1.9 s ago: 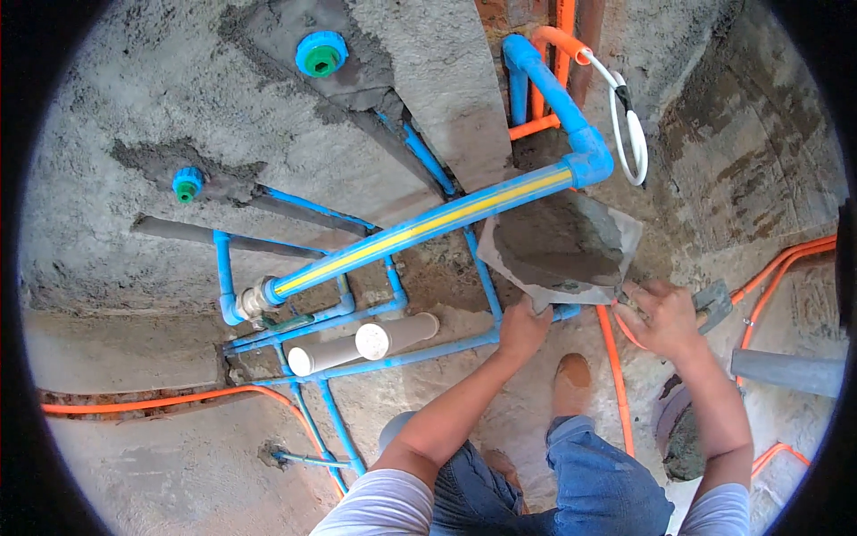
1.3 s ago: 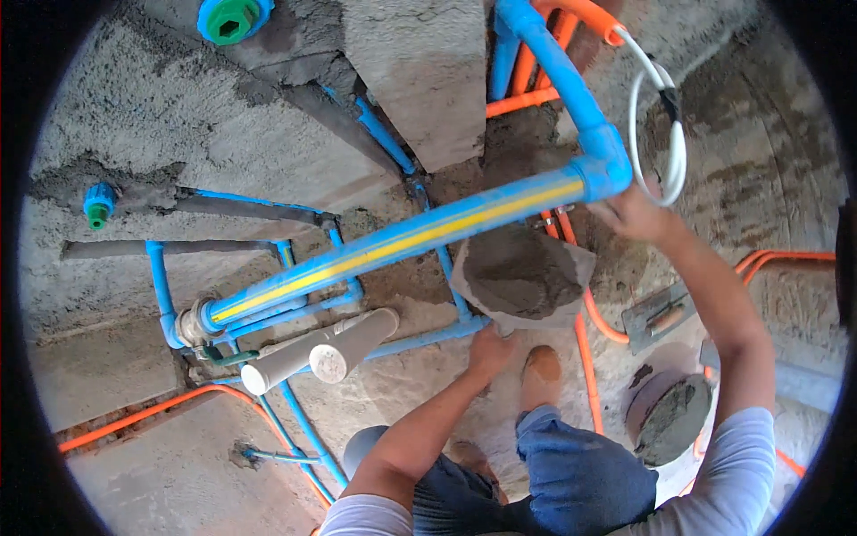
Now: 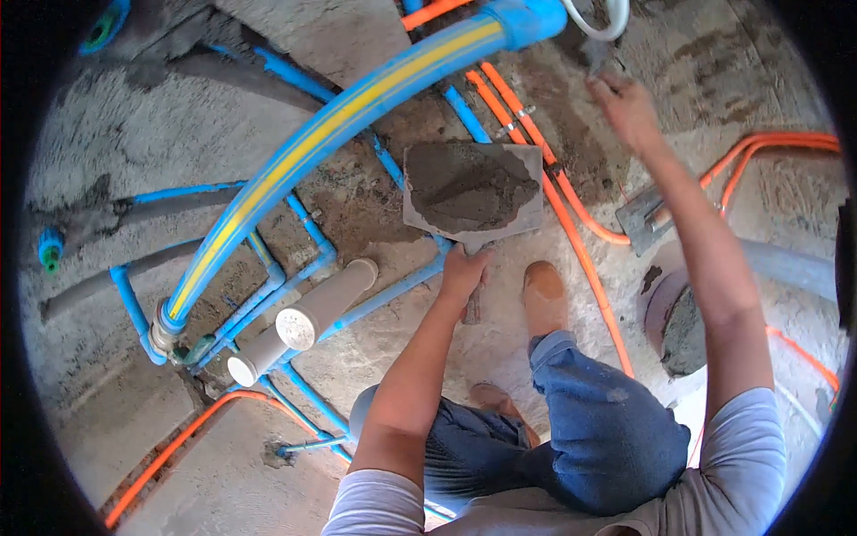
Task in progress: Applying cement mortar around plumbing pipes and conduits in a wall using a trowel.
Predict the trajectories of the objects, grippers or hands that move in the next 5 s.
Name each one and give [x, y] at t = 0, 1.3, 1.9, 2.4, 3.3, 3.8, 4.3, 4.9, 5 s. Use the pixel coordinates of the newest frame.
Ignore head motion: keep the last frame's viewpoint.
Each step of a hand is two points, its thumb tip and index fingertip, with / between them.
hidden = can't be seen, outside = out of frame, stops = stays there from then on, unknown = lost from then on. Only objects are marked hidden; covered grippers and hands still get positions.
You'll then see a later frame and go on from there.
square mortar hawk: [473, 192] [489, 171] [485, 181] [483, 169] [475, 187] [536, 200] [498, 184] [480, 191] [478, 191]
pointed trowel with wooden handle: [597, 56] [406, 91] [419, 137] [414, 114] [540, 130] [586, 100] [535, 94] [519, 42] [514, 29]
left hand: [493, 252]/[482, 253] [485, 233]/[480, 246] [486, 245]/[483, 257] [494, 248]/[492, 257] [492, 250]/[482, 252] [534, 268]/[521, 263] [500, 248]/[485, 244] [492, 250]/[482, 255] [491, 251]/[480, 253]
right hand: [591, 83]/[594, 78] [399, 85]/[383, 101] [424, 141]/[412, 158] [368, 117]/[368, 131] [547, 172]/[550, 150] [584, 141]/[594, 123] [546, 111]/[550, 95] [526, 43]/[525, 33] [532, 45]/[537, 39]

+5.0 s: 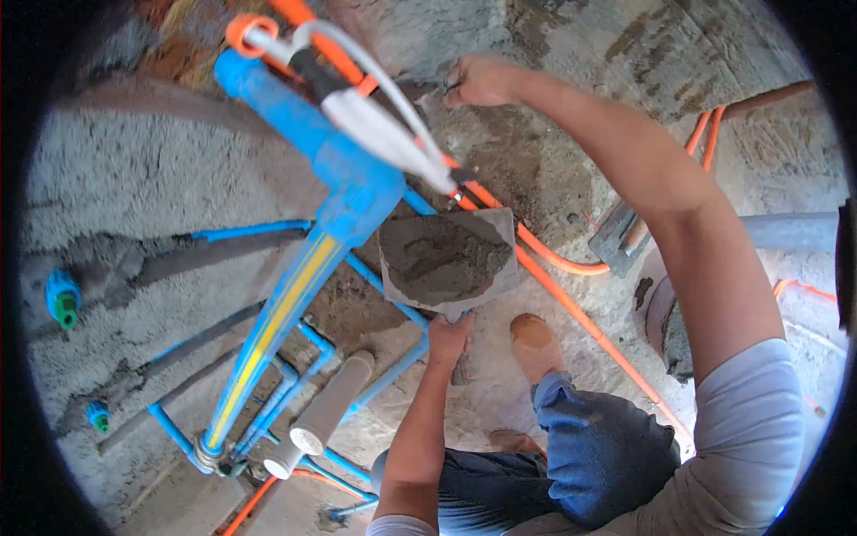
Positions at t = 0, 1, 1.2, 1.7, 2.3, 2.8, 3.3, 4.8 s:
square mortar hawk: [447, 259] [445, 258] [446, 256] [445, 254] [452, 251] [436, 226] [459, 224] [442, 226]
pointed trowel with wooden handle: [431, 91] [495, 142] [495, 226] [437, 99] [535, 209] [511, 279] [551, 239] [441, 60]
left hand: [473, 313]/[464, 317] [469, 313]/[463, 318] [471, 314]/[463, 319] [470, 313]/[464, 316] [481, 304]/[474, 314] [468, 297]/[462, 297] [476, 298]/[463, 293] [477, 285]/[469, 289]
right hand: [454, 104]/[459, 91] [506, 170]/[509, 151] [502, 233]/[505, 219] [453, 122]/[466, 110] [538, 243]/[549, 233] [538, 297]/[540, 273] [582, 258]/[583, 236] [488, 88]/[504, 81]

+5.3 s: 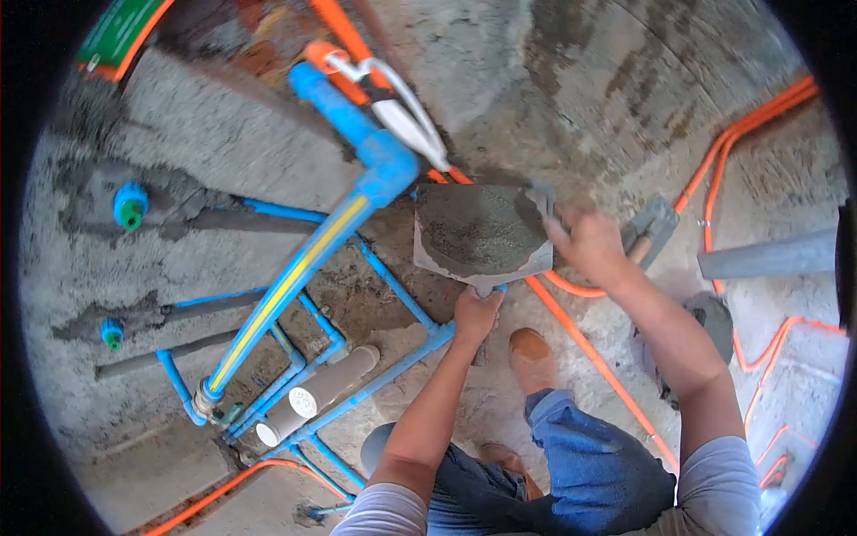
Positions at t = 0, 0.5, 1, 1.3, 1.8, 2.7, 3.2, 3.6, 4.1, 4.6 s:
square mortar hawk: [482, 233] [612, 321] [617, 347] [616, 348] [614, 351] [620, 350] [563, 318] [474, 266] [449, 248] [476, 250]
pointed trowel with wooden handle: [540, 201] [736, 368] [713, 357] [679, 363] [710, 367] [681, 369] [641, 329] [546, 280] [559, 287] [538, 238]
left hand: [502, 293]/[493, 294] [565, 354]/[559, 340] [562, 362]/[558, 348] [564, 362]/[562, 349] [563, 362]/[563, 349] [567, 360]/[571, 343] [527, 369]/[520, 355] [485, 327]/[474, 326] [474, 310]/[463, 305] [494, 315]/[478, 311]
right hand: [554, 223]/[566, 216] [734, 388]/[737, 393] [701, 381]/[702, 389] [670, 372]/[662, 384] [693, 387]/[696, 389] [668, 388]/[660, 395] [620, 374]/[632, 359] [544, 326]/[557, 316] [582, 311]/[582, 287] [564, 261]/[555, 241]

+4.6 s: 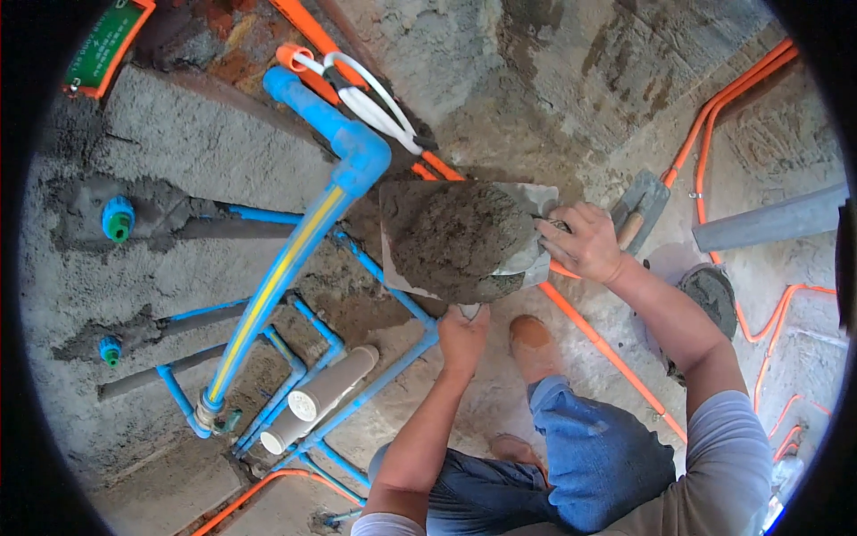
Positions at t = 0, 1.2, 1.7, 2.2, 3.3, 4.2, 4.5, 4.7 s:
square mortar hawk: [465, 241] [472, 255] [469, 255] [470, 259] [464, 257] [452, 263] [455, 258] [455, 256]
pointed trowel with wooden handle: [525, 222] [440, 126] [450, 117] [406, 117] [511, 198] [394, 110] [401, 94] [407, 81]
left hand: [487, 306]/[471, 302] [488, 309]/[475, 308] [486, 310]/[475, 303] [486, 308]/[474, 304] [482, 308]/[471, 312] [472, 316]/[463, 319] stops
right hand: [554, 245]/[542, 225] [479, 132]/[471, 118] [489, 129]/[486, 111] [447, 136]/[436, 121] [509, 216]/[513, 197] [444, 127]/[453, 115] [443, 105]/[452, 103] [454, 97]/[461, 89]

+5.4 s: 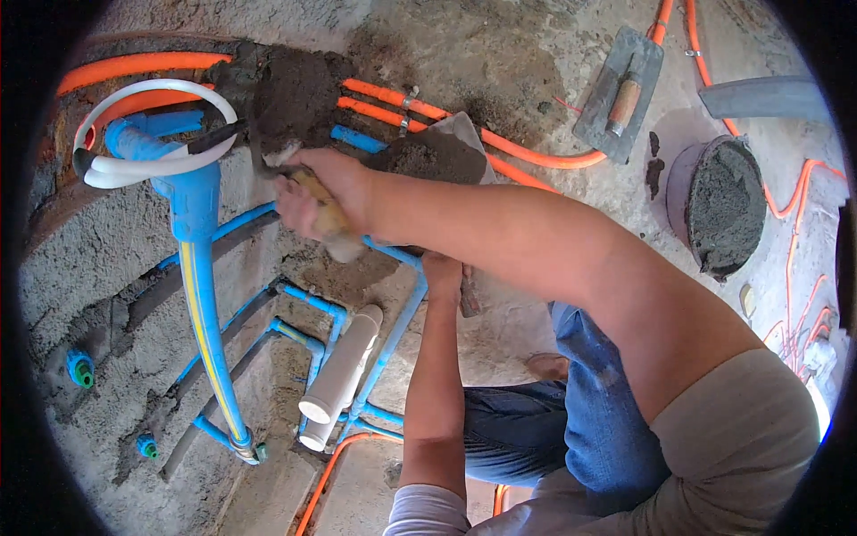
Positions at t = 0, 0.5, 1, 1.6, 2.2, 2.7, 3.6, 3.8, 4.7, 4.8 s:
square mortar hawk: [428, 167] [417, 161] [430, 174] [429, 174] [432, 194] [440, 186] [426, 167] [452, 155] [422, 148] [430, 139]
pointed trowel with wooden handle: [279, 150] [267, 129] [310, 156] [389, 186] [352, 150] [390, 139] [494, 119] [483, 173] [499, 145] [497, 129]
left hand: [458, 230]/[458, 238] [452, 234]/[451, 241] [471, 244]/[450, 233] [466, 234]/[462, 239] [470, 243]/[466, 247] [476, 242]/[472, 242] [473, 220]/[463, 229] [484, 219]/[474, 227] [469, 218]/[459, 227] [472, 219]/[456, 229]
right hand: [285, 159]/[291, 176] [230, 164]/[258, 180] [280, 204]/[310, 208] [432, 237]/[442, 225] [361, 141]/[377, 127] [377, 42]/[390, 30] [519, 167]/[531, 153] [506, 197]/[515, 177] [547, 178]/[548, 142] [549, 152]/[543, 117]

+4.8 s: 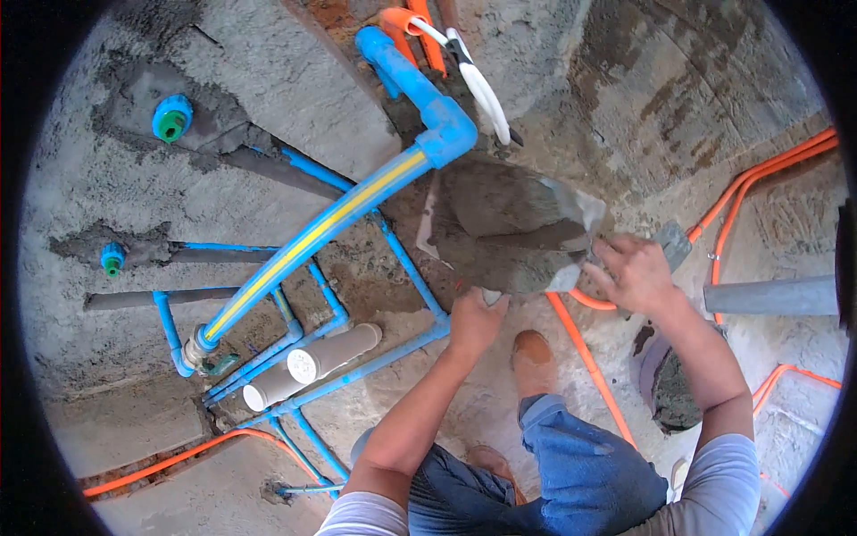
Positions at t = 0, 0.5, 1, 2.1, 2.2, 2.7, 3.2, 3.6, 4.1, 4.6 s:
square mortar hawk: [509, 228] [512, 250] [479, 243] [458, 241] [467, 236] [486, 233] [513, 244] [522, 249] [511, 224] [496, 249]
pointed trowel with wooden handle: [569, 241] [501, 99] [510, 53] [526, 299] [513, 294] [500, 257] [546, 255] [579, 235] [582, 227] [526, 184]
left hand: [505, 299]/[487, 302] [515, 318]/[503, 320] [496, 302]/[483, 312] [486, 304]/[481, 304] [493, 303]/[487, 300] [502, 299]/[488, 290] [502, 314]/[489, 302] [490, 318]/[473, 308] [480, 284]/[465, 281] [474, 317]/[459, 311]
right hand: [593, 270]/[600, 247] [518, 128]/[511, 105] [547, 73]/[557, 67] [546, 323]/[559, 308] [529, 321]/[542, 306] [510, 289]/[526, 275] [565, 278]/[577, 262] [597, 260]/[609, 244] [610, 249]/[615, 228] [554, 181]/[544, 153]

